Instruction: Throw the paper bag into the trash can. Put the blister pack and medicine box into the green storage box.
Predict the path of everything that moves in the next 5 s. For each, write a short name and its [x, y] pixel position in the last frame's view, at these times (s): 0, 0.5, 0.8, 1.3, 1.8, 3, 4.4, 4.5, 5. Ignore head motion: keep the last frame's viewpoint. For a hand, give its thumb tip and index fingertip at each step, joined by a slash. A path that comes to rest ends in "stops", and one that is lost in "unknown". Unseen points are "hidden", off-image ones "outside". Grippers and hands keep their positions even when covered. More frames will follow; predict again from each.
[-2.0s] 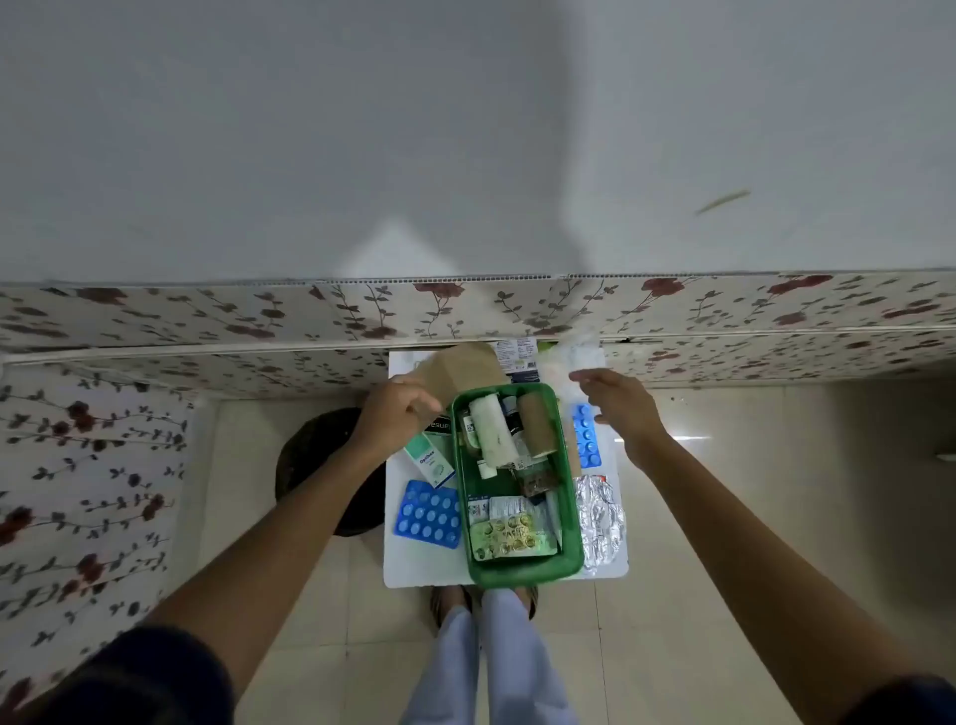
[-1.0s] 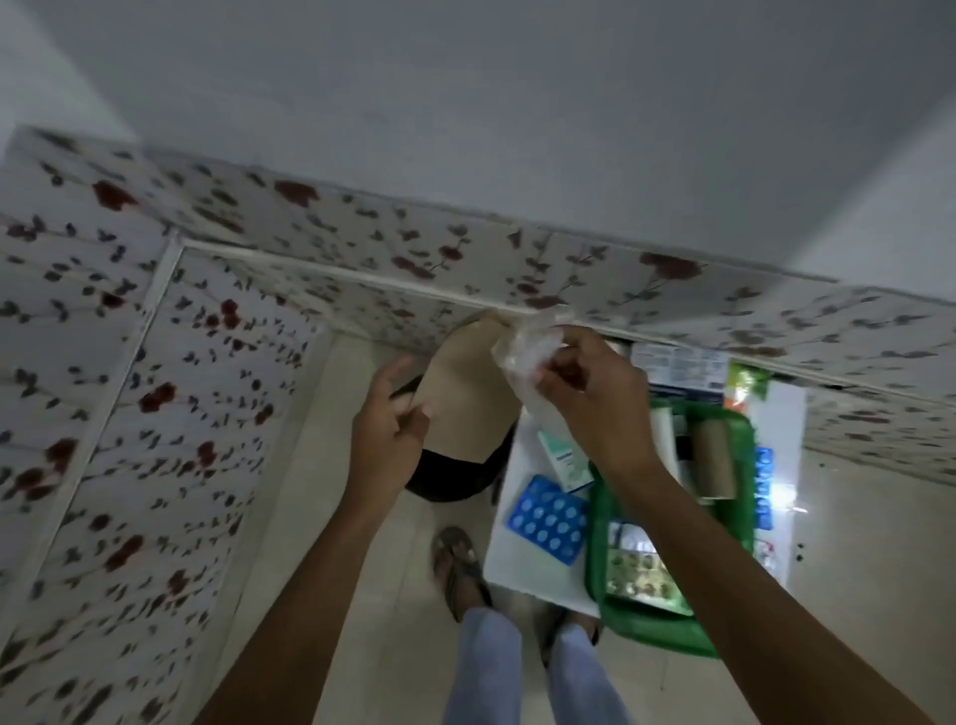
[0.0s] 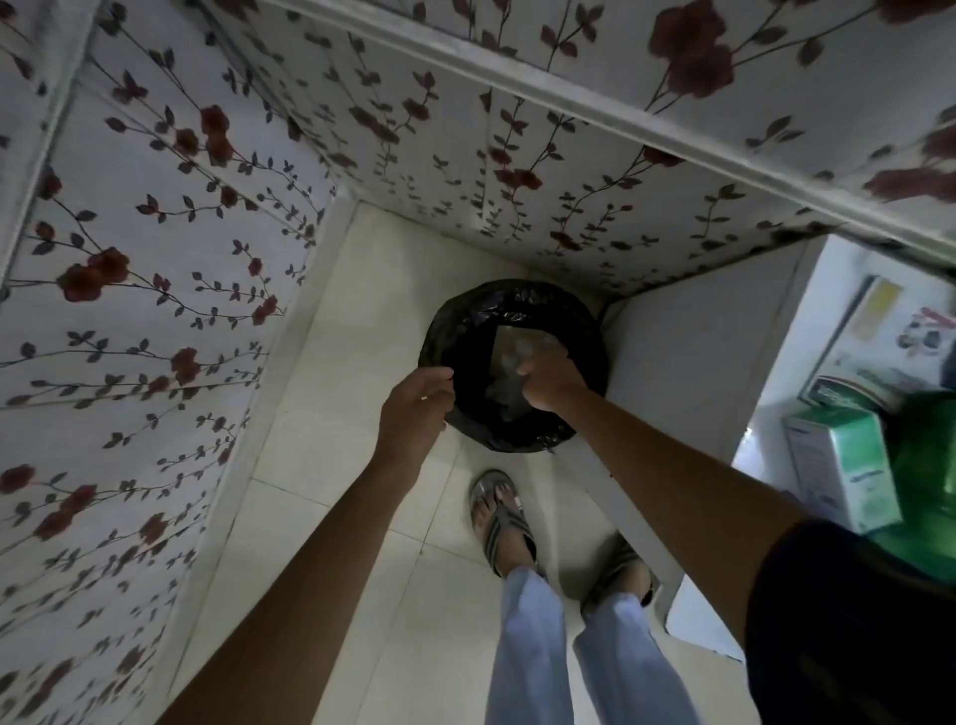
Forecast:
large blue blister pack: [753, 545] [753, 545] [753, 545] [755, 540] [790, 578] outside outside outside outside
large silver foil pill strip: outside outside outside outside outside [940, 689] [944, 697] outside outside
left hand: [448, 396]/[456, 374] [674, 442]/[697, 422] [882, 586]/[895, 550] [807, 564]/[749, 526] [853, 599]/[808, 570] outside outside outside outside
right hand: [528, 380]/[518, 362] [842, 505]/[812, 478] outside outside outside outside outside outside outside

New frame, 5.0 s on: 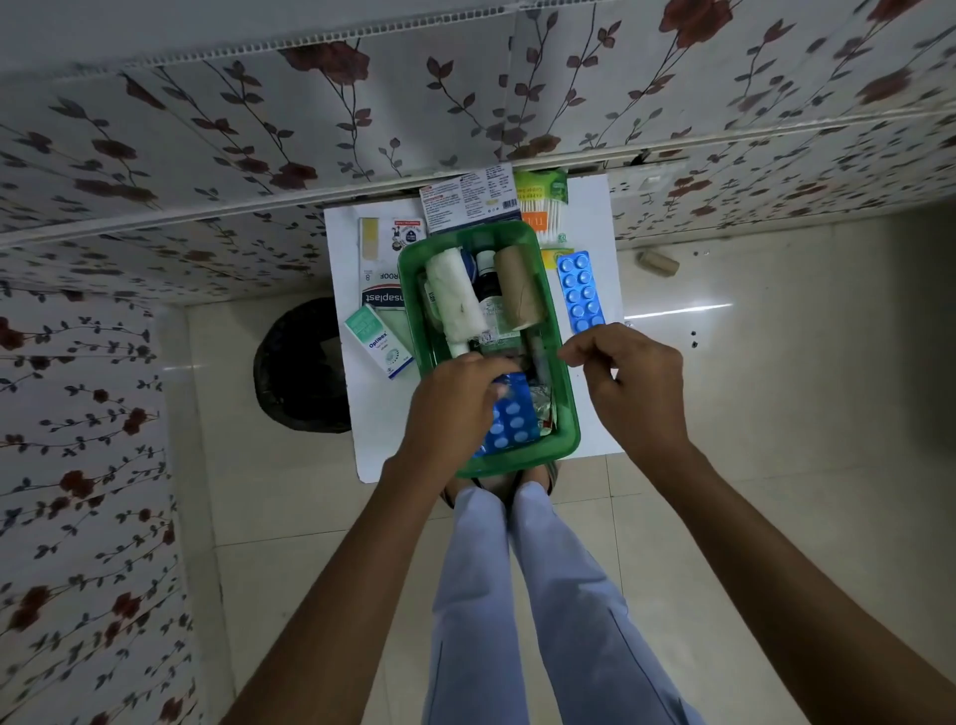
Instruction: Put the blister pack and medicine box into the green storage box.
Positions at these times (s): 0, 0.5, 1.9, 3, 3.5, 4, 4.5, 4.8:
large blue blister pack: [505, 416] [503, 420] hidden [479, 406] stops
beige bandage roll: [657, 262] [657, 262] [675, 259] [825, 218] [608, 360] [430, 329] [433, 321] [433, 321]
small silver blister pack: hidden [636, 323] hidden [753, 274] [474, 391] [368, 351] [474, 416] [469, 428]
left hand: [499, 383]/[517, 362] [485, 397]/[500, 385] [658, 316]/[643, 308] [796, 253]/[778, 264] [474, 403]/[461, 401] [334, 361]/[336, 355] [419, 368]/[436, 349] [400, 351]/[359, 323]
right hand: [597, 350]/[568, 349] [596, 349]/[566, 349] [688, 276]/[685, 263] [827, 228]/[829, 202] [609, 370]/[612, 328] [431, 333]/[443, 287] [603, 343]/[600, 312] [573, 314]/[605, 279]

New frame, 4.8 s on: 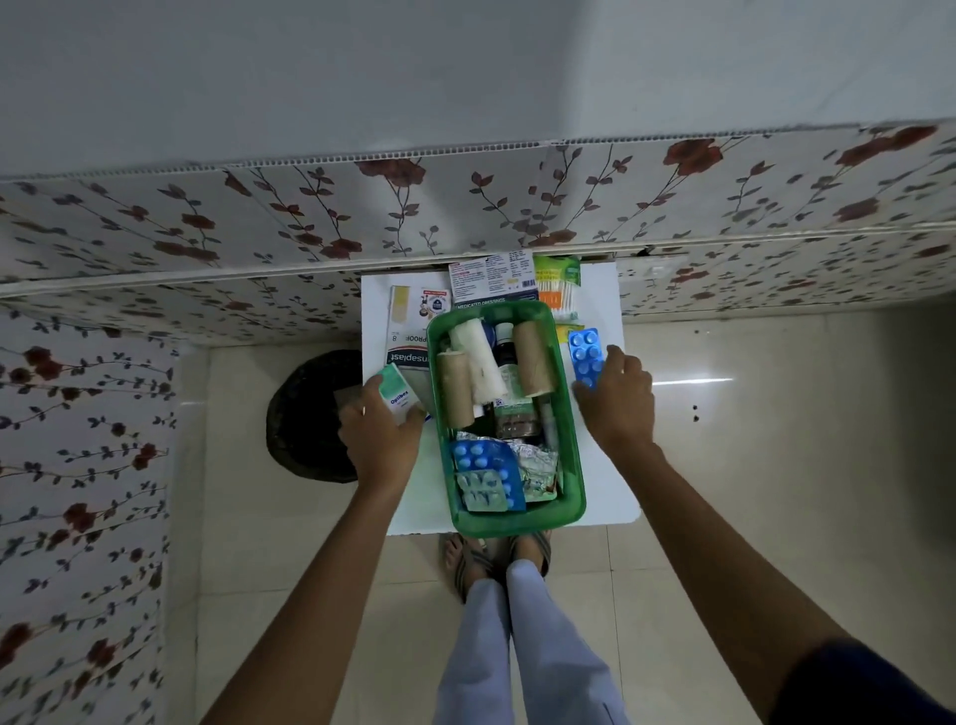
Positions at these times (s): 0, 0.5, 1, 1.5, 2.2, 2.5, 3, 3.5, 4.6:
narrow blue blister pack: [587, 357] [583, 362] [511, 474] [473, 489] stops
green and white medicine box: [396, 392] [391, 390] [386, 412] [542, 475] [520, 486] stops
white Hansaplast plaster packet: [414, 324] [414, 324] [414, 324] [414, 324] [413, 314] [412, 306] [370, 295] [511, 437] hidden
navy, white and yellow dressing packet: [493, 278] [493, 278] [493, 278] [493, 278] [493, 278] [493, 278] [507, 265] [582, 373] [496, 430]
left hand: [420, 409]/[383, 380] [417, 406]/[376, 372] [397, 432]/[369, 385] [500, 503]/[526, 450] [428, 347]/[385, 327] [414, 331]/[406, 334] [351, 312]/[357, 303] [477, 419]/[483, 385] [470, 474]/[485, 456]
right hand: [582, 384]/[612, 354] [599, 368]/[608, 358] [542, 474]/[536, 439] [604, 420]/[590, 410] [522, 288]/[575, 278] [554, 279]/[592, 264] [539, 256]/[544, 272] [624, 375]/[633, 370] [546, 450]/[536, 463]

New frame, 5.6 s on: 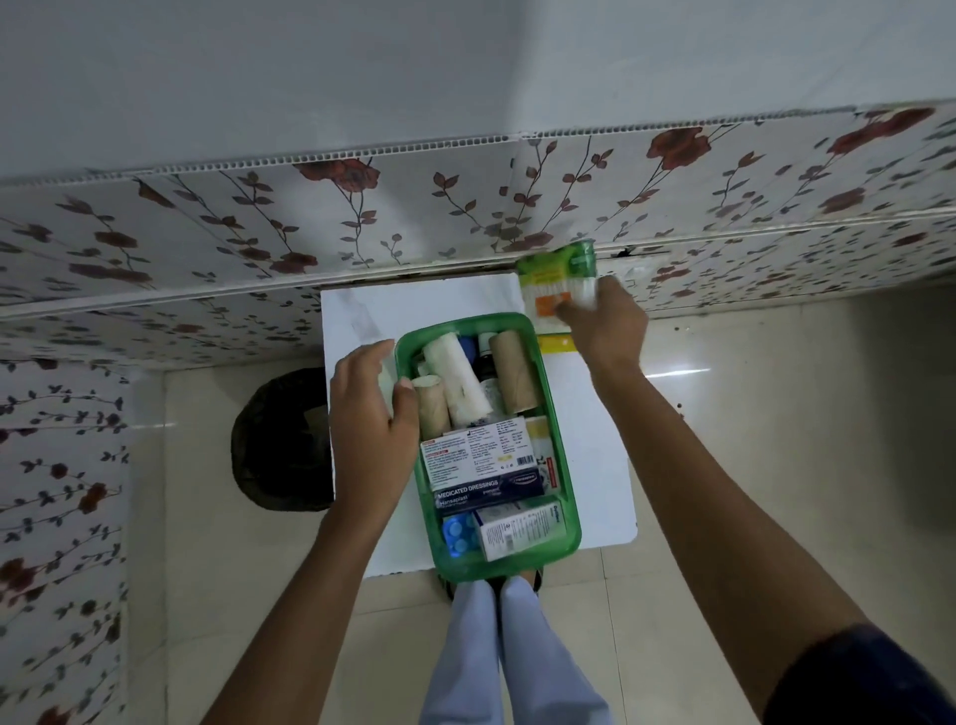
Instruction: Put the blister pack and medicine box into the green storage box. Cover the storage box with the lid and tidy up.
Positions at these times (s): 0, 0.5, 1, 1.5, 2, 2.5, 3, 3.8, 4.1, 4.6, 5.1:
green cotton swab pack: [557, 284] [459, 416] [456, 416] [436, 418] [436, 418] [436, 418] [436, 418] hidden hidden hidden hidden
green plastic storage box: [487, 445] [480, 450] [481, 447] [488, 446] [425, 445] [467, 435] [454, 439] [469, 441] [486, 435] stops
green lid with yellow label: hidden hidden hidden hidden [522, 421] [509, 361] [525, 413] [477, 428] [494, 426] stops
left hand: [401, 380]/[393, 343] [392, 399]/[385, 379] [438, 414]/[419, 395] [427, 445]/[436, 428] [357, 467]/[376, 453] [429, 438]/[435, 426] [388, 391]/[412, 379] [423, 400]/[419, 374] [383, 321]/[397, 327] [393, 313]/[396, 317] [394, 307]/[403, 329]
right hand: [551, 297]/[575, 302] [477, 440]/[503, 391] [496, 477]/[483, 410] [580, 411]/[577, 396] [545, 428]/[548, 413] [502, 434]/[528, 388] [488, 411]/[550, 319] [475, 404]/[523, 328] [488, 291]/[497, 310] [503, 273]/[495, 294] [509, 264]/[504, 295]

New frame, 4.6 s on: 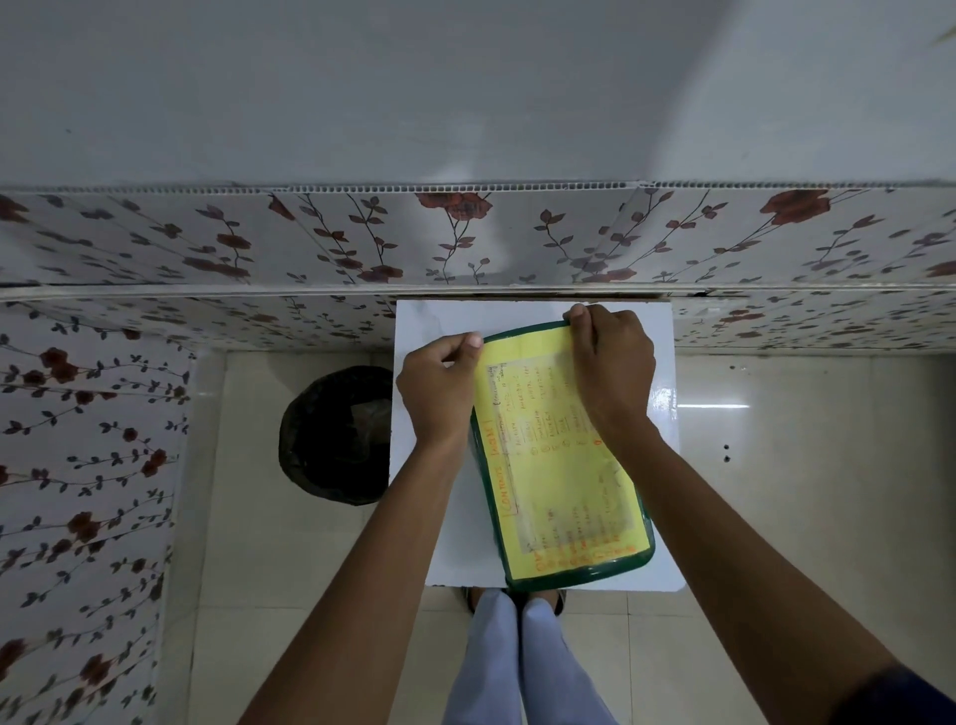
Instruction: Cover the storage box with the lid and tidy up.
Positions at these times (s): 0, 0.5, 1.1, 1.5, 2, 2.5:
green plastic storage box: [553, 460] [551, 455] [552, 453] [548, 454] [551, 430] [549, 448]
green lid with yellow label: [559, 453] [558, 449] [557, 444] [553, 446] [552, 420] [550, 437]
left hand: [475, 331]/[474, 334] [475, 325]/[479, 346] [499, 415]/[483, 425] [524, 531]/[502, 517] [506, 487]/[484, 467] [511, 507]/[487, 493]
right hand: [588, 304]/[573, 321] [591, 293]/[580, 323] [600, 387]/[606, 386] [595, 512]/[630, 486] [594, 512]/[618, 480] [599, 528]/[619, 493]

